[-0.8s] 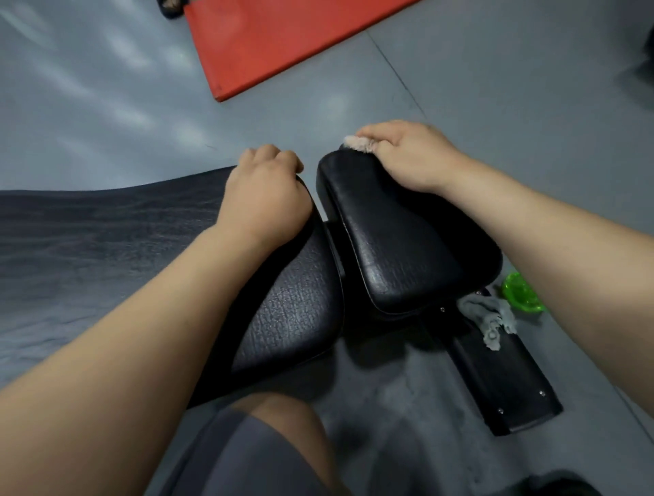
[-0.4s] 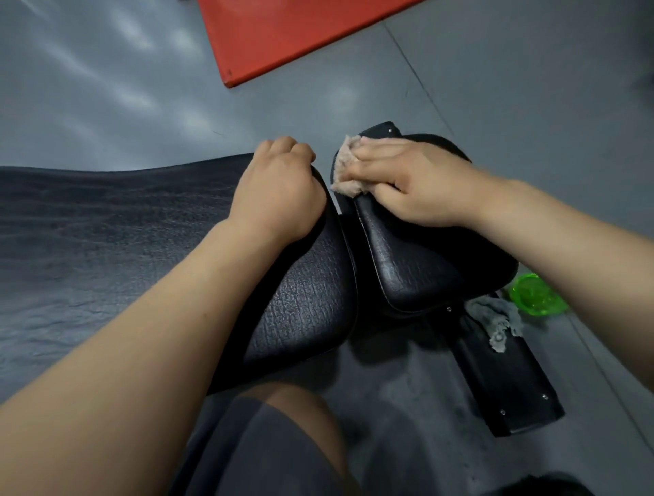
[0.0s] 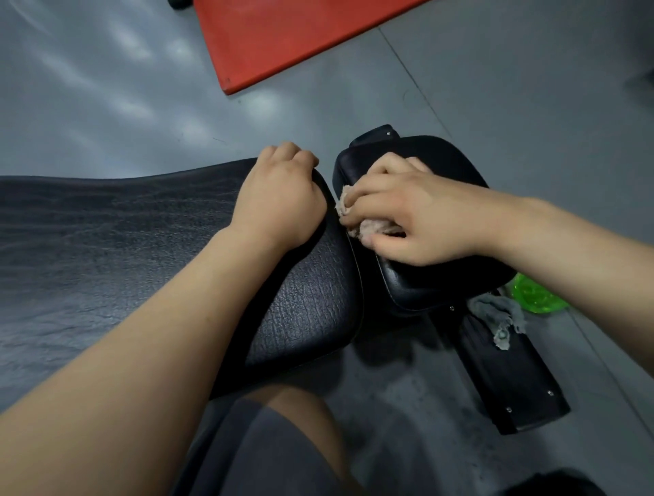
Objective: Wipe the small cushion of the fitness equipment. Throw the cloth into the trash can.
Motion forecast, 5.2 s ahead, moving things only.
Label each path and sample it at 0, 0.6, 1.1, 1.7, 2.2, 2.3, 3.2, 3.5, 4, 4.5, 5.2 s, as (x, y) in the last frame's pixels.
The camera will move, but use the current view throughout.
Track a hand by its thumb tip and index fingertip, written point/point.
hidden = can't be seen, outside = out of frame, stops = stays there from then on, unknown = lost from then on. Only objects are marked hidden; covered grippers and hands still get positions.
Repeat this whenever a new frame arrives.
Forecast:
beige cloth: (363, 220) (378, 263) (389, 252) (470, 269) (531, 276) (542, 272) (582, 273) hidden hidden hidden hidden
gray-blue cloth: (498, 316) (498, 316) (498, 316) (498, 316) (498, 316) (498, 316) outside hidden hidden hidden hidden
left hand: (300, 176)/(308, 154) (303, 177)/(307, 158) (309, 182)/(308, 166) (403, 222)/(445, 208) (537, 251)/(517, 245) (547, 253)/(518, 249) (572, 294)/(573, 291) unknown
right hand: (368, 237)/(349, 226) (373, 273)/(395, 263) (408, 259)/(411, 257) (498, 269)/(491, 271) (567, 281)/(561, 294) (546, 299)/(545, 312) outside unknown

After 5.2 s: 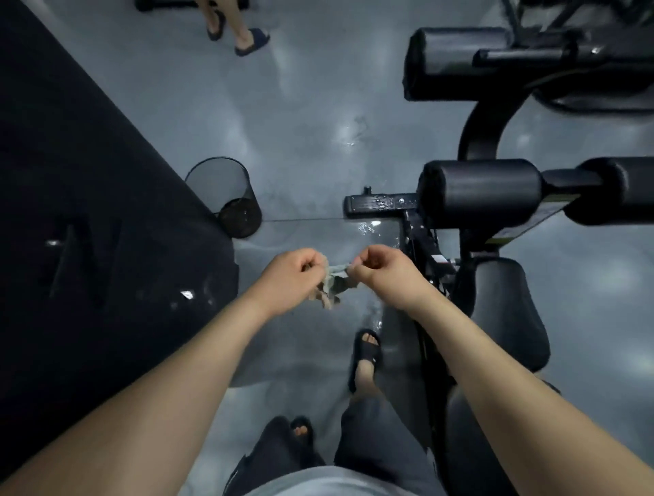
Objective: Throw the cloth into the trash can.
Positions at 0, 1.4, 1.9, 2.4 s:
beige cloth: (326, 292) (185, 83) (211, 141) (218, 169)
gray-blue cloth: (338, 279) (190, 85) (214, 144) (219, 174)
left hand: (319, 270)/(322, 278) (168, 79)/(171, 67) (203, 144)/(200, 140) (218, 171)/(218, 169)
right hand: (351, 270)/(354, 274) (196, 73)/(199, 74) (218, 138)/(216, 139) (223, 168)/(219, 174)

